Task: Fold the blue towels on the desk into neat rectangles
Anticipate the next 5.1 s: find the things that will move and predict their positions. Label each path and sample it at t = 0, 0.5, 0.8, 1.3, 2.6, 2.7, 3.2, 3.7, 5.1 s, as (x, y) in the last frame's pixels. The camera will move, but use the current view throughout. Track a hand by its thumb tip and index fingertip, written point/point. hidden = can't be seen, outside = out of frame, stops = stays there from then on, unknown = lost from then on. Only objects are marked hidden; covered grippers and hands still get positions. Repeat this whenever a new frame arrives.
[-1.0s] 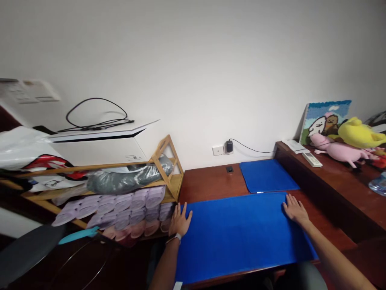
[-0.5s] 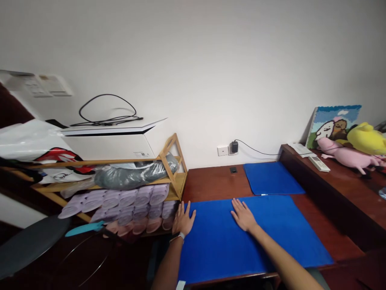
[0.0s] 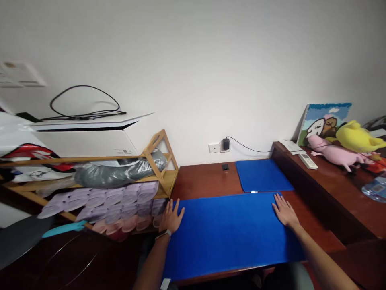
right hand: (273, 203)/(275, 195) (268, 212)/(268, 201) (274, 213)/(275, 203) (275, 214)/(277, 204) (277, 214)/(278, 204) (277, 214)/(278, 204) (245, 213)/(246, 200) (206, 227)/(208, 213) (257, 213)/(259, 203)

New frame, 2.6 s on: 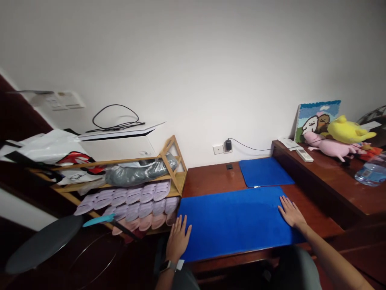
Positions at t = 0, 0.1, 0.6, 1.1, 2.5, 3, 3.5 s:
right hand: (279, 206)/(280, 198) (279, 206)/(280, 198) (248, 205)/(249, 194) (214, 218)/(215, 207) (259, 206)/(261, 197) (260, 198)/(259, 191) (260, 197)/(260, 190)

